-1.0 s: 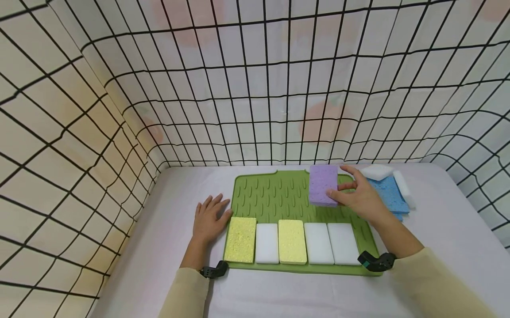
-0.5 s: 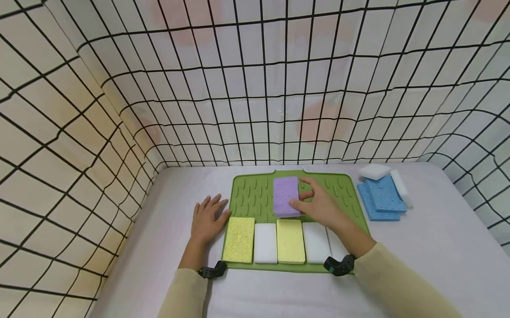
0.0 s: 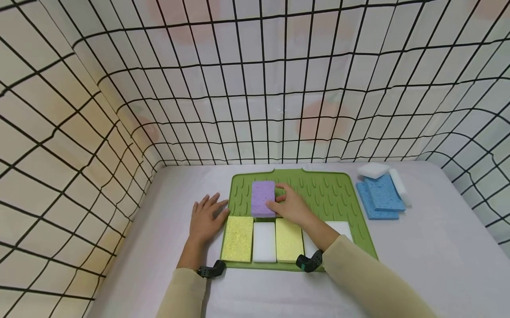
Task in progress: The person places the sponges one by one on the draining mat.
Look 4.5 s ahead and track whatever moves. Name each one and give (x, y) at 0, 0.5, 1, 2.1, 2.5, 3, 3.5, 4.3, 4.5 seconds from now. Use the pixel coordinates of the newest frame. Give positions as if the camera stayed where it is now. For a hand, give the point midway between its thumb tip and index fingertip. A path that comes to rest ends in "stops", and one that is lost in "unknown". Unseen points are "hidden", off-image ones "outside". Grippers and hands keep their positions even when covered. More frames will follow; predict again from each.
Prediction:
purple sponge: (264, 198) (252, 195) (246, 197) stops
right hand: (274, 193) (263, 191) (260, 193) (264, 193) (298, 183) (357, 172) (382, 170) (382, 172) (378, 172)

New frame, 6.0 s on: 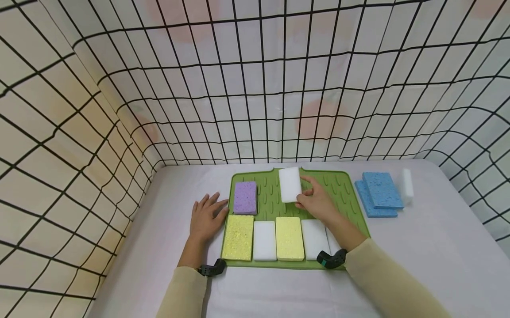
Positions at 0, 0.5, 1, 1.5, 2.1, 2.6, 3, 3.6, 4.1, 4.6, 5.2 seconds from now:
white sponge: (290, 185) (272, 192) (268, 196) stops
right hand: (302, 185) (283, 192) (280, 198) (278, 199) (277, 200) (293, 195) (325, 190) (388, 195) (400, 198) (402, 198) (397, 198)

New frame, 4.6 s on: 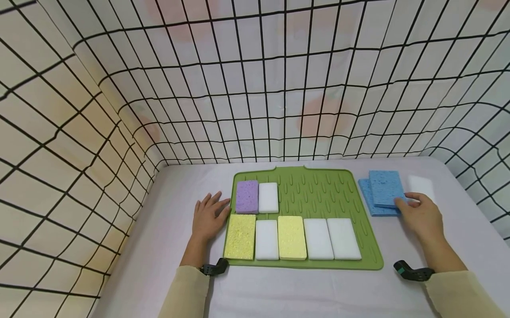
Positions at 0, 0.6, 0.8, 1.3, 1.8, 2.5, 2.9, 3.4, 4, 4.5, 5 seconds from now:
blue sponge: (387, 188) (384, 191) (382, 192) (367, 189) (342, 188) (303, 188) (293, 191) stops
right hand: (406, 196) (402, 196) (400, 197) (386, 195) (359, 192) (320, 191) (308, 191) (307, 193) stops

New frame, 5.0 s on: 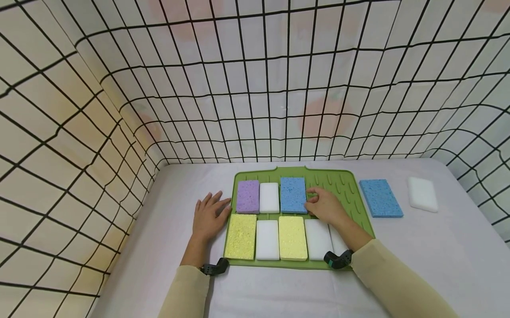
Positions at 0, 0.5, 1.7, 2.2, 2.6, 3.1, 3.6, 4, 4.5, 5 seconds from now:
blue sponge: (381, 198) (381, 198) (379, 198) (377, 196) (378, 197) (377, 192) (346, 191) (326, 192) (322, 194) (321, 195)
right hand: (309, 197) (326, 190) (400, 204) (394, 202) (397, 201) (394, 197) (362, 193) (341, 192) (335, 195) (335, 199)

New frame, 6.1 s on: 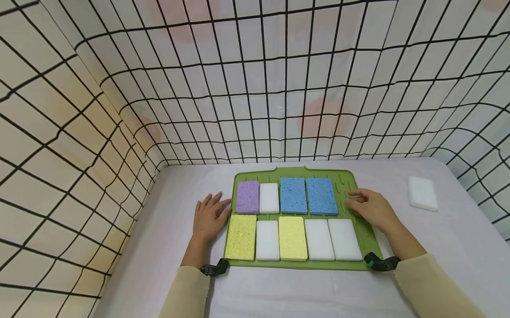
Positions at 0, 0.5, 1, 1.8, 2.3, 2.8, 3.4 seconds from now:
white sponge: (422, 193) (422, 193) (422, 192) (422, 190) (411, 190) (367, 191) hidden
right hand: (349, 197) (399, 196) (437, 200) (433, 200) (423, 199) (380, 198) unknown

